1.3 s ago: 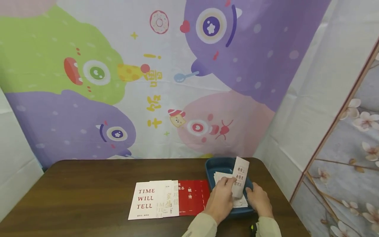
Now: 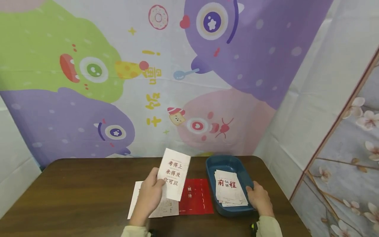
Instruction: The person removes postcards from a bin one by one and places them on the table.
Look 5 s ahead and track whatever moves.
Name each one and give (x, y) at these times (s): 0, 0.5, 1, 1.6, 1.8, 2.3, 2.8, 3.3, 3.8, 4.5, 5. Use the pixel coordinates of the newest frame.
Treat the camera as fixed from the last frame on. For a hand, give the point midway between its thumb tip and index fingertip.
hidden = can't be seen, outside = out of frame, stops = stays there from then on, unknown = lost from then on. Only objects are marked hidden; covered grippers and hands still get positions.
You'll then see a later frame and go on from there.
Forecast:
white postcard with three red rows 考得上: (174, 174) (127, 178) (135, 187) (137, 197) stops
left hand: (162, 173) (117, 167) (125, 176) (128, 187) (130, 188) (128, 191) (127, 191) (128, 191) (130, 192) stops

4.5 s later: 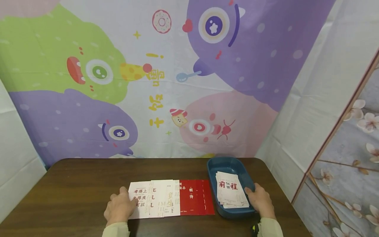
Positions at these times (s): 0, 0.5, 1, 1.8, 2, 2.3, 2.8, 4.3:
white postcard with large 前程似锦 lettering: (231, 188) (231, 188) (231, 188) (232, 187) (228, 185) (230, 186) (234, 183) (185, 165)
left hand: (132, 191) (134, 190) (216, 190) (229, 192) (229, 192) (230, 192) (232, 187) (172, 165)

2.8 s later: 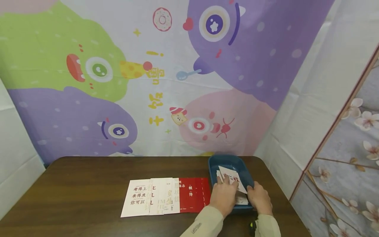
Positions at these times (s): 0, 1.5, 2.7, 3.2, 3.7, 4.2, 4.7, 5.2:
white postcard with large 前程似锦 lettering: (233, 180) (185, 162) (120, 177) (131, 191) (132, 193) stops
left hand: (231, 185) (172, 163) (123, 173) (132, 186) (132, 188) stops

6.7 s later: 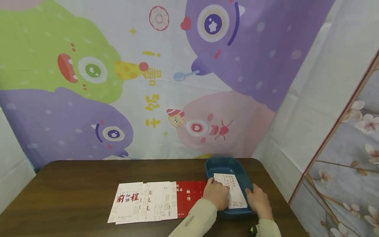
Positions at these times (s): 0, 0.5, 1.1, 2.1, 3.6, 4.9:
white postcard with small vertical writing: (232, 190) (232, 191) (232, 184) (135, 174) (118, 199) (117, 198)
left hand: (222, 194) (222, 194) (225, 181) (126, 171) (110, 195) (110, 192)

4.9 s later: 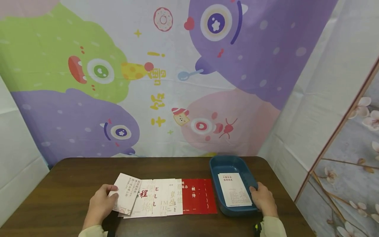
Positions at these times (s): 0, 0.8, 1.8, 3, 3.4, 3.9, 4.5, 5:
white postcard with small vertical writing: (125, 194) (127, 194) (129, 197) (133, 198) stops
left hand: (118, 188) (121, 190) (122, 194) (147, 183) (234, 198) (233, 195) (232, 192) (235, 193)

